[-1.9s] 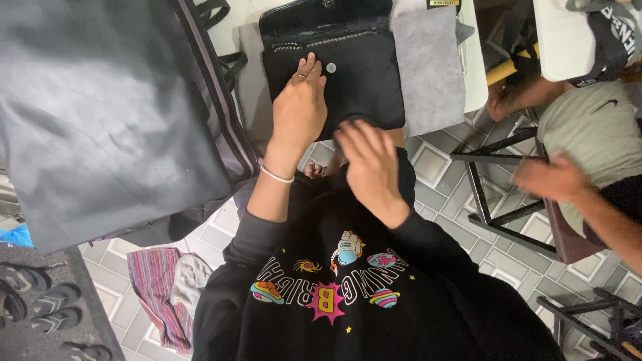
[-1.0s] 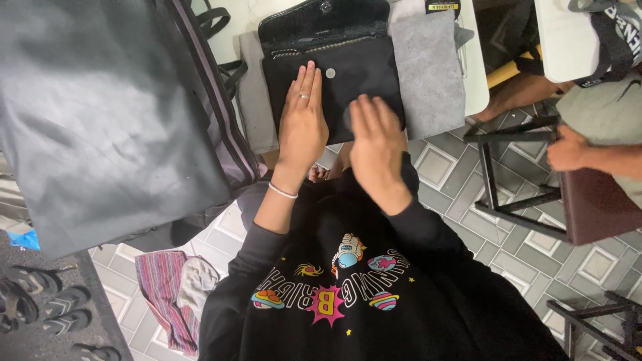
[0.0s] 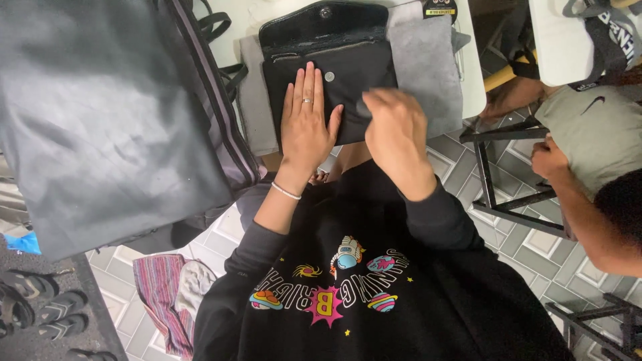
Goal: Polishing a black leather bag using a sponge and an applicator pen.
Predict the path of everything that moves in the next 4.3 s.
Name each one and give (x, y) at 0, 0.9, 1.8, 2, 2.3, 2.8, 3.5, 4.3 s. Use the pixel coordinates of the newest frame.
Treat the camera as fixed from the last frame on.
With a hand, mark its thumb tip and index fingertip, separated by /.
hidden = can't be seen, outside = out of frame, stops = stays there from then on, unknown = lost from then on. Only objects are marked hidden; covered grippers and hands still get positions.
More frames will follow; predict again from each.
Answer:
round dark gray sponge: (373, 106) (331, 83) (354, 94) (357, 110) (360, 112) (342, 128) (343, 105) (338, 69)
left hand: (341, 106)/(318, 71) (356, 166)/(349, 136) (353, 154)/(346, 116) (353, 155)/(346, 115) (364, 149)/(349, 115) (323, 132)/(330, 129) (328, 101)/(325, 88) (334, 85)/(321, 69)
right hand: (387, 114)/(367, 100) (318, 85)/(314, 81) (361, 100)/(341, 91) (367, 112)/(350, 95) (365, 115)/(367, 93) (364, 123)/(357, 122) outside (332, 85)/(325, 73)

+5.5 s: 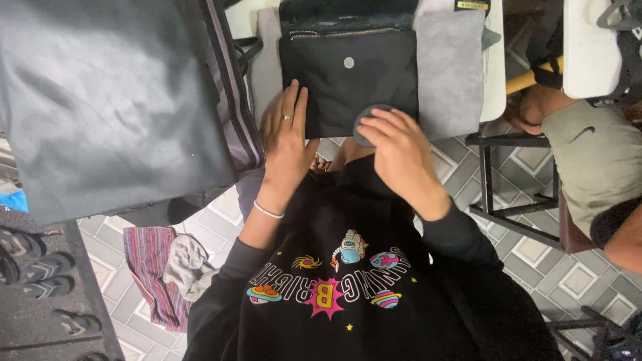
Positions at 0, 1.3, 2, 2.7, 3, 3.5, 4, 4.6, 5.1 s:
round dark gray sponge: (376, 123) (391, 126) (378, 126) (382, 125) (386, 90) (400, 86) (395, 114) (390, 120) (386, 109)
left hand: (315, 133)/(305, 91) (351, 90)/(350, 52) (351, 92)/(348, 53) (353, 91)/(349, 52) (352, 92)/(349, 52) (374, 75)/(392, 49) (367, 75)/(395, 50) (371, 68)/(397, 50) (356, 74)/(366, 51)
right hand: (377, 136)/(360, 128) (407, 138)/(380, 119) (390, 135)/(369, 118) (393, 135)/(374, 114) (389, 104)/(380, 77) (408, 103)/(398, 73) (410, 127)/(390, 101) (384, 136)/(373, 114) (378, 120)/(369, 100)

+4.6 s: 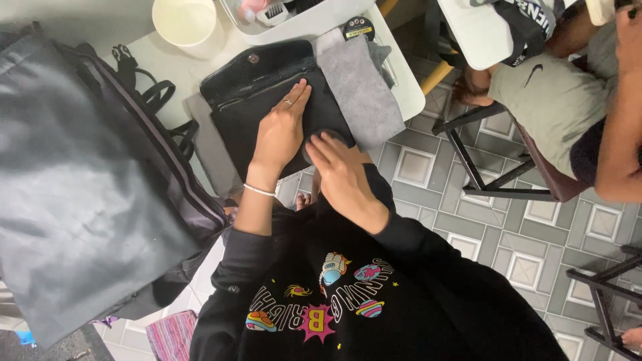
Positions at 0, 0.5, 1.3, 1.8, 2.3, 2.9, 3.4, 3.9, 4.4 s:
round dark gray sponge: (323, 146) (315, 139) (294, 102) (298, 123) (299, 122) (302, 130) (301, 114) (297, 120) (275, 161)
left hand: (294, 110)/(310, 89) (279, 121)/(279, 100) (297, 144)/(273, 112) (298, 147)/(274, 111) (300, 141)/(274, 111) (290, 140)/(272, 110) (297, 138)/(272, 109) (271, 166)/(257, 141) (268, 204)/(240, 185)
right hand: (324, 162)/(306, 147) (312, 151)/(297, 138) (295, 114)/(282, 95) (299, 139)/(289, 114) (303, 133)/(290, 115) (306, 141)/(293, 125) (304, 127)/(295, 103) (310, 129)/(288, 112) (287, 166)/(261, 160)

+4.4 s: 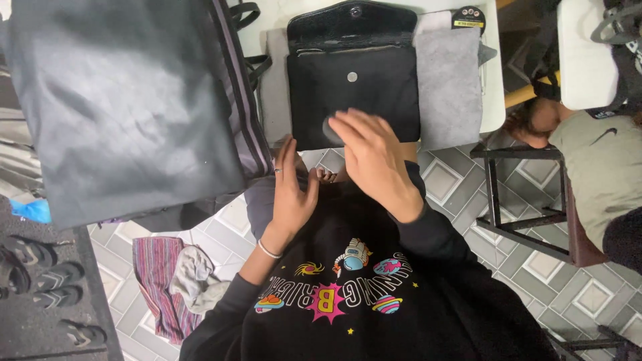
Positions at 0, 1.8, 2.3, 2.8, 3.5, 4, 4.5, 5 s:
round dark gray sponge: (341, 128) (402, 70) hidden hidden hidden hidden hidden hidden
white-headed toothbrush-style applicator: hidden hidden hidden hidden (538, 54) (374, 95) (371, 97) (369, 100)
left hand: (312, 169)/(294, 140) (344, 148)/(357, 155) (344, 142)/(360, 150) (344, 144)/(360, 154) (342, 146)/(347, 140) (351, 102)/(342, 77) stops
right hand: (350, 138)/(328, 123) (414, 57)/(410, 32) unknown

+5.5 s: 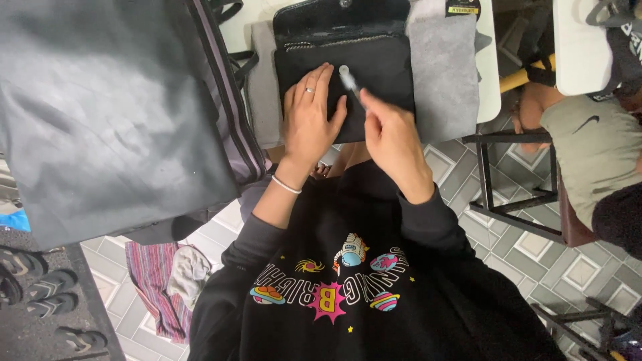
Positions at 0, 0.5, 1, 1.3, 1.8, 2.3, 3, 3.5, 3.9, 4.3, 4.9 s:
white-headed toothbrush-style applicator: (357, 94) (355, 86) (354, 89) (354, 91) (367, 78) (361, 75) (363, 80) (363, 80) (366, 81) (358, 90) (361, 83)
left hand: (343, 97)/(332, 68) (342, 98)/(320, 60) (343, 98)/(320, 60) (343, 97)/(320, 60) (343, 97)/(322, 59) (343, 98)/(321, 58) (343, 97)/(331, 71) (343, 98)/(330, 73) (343, 98)/(331, 74) (343, 97)/(330, 73) (343, 97)/(328, 68)
right hand: (371, 112)/(363, 90) (368, 105)/(355, 82) (367, 104)/(355, 83) (375, 104)/(362, 79) (377, 96)/(367, 72) (373, 96)/(368, 68) (375, 97)/(366, 77) stops

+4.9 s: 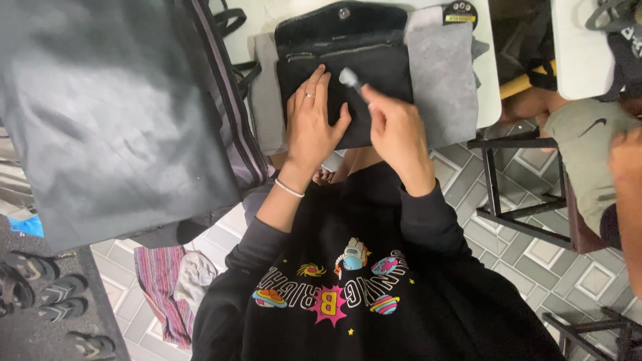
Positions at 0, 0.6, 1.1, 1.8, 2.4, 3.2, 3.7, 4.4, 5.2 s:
white-headed toothbrush-style applicator: (361, 91) (358, 92) (344, 92) (315, 93) (332, 122) (353, 141) (407, 128) (398, 141) (408, 113)
left hand: (344, 105)/(329, 77) (345, 106)/(330, 79) (333, 127)/(300, 99) (322, 168)/(296, 140) (304, 160)/(284, 136) (300, 161)/(284, 138) (296, 163)/(283, 136) (301, 163)/(285, 137) (316, 156)/(297, 132)
right hand: (374, 108)/(362, 89) (369, 106)/(359, 89) (359, 107)/(346, 85) (331, 104)/(311, 92) (351, 129)/(331, 119) (363, 160)/(349, 142) (410, 152)/(404, 130) (403, 170)/(400, 143) (408, 142)/(406, 118)

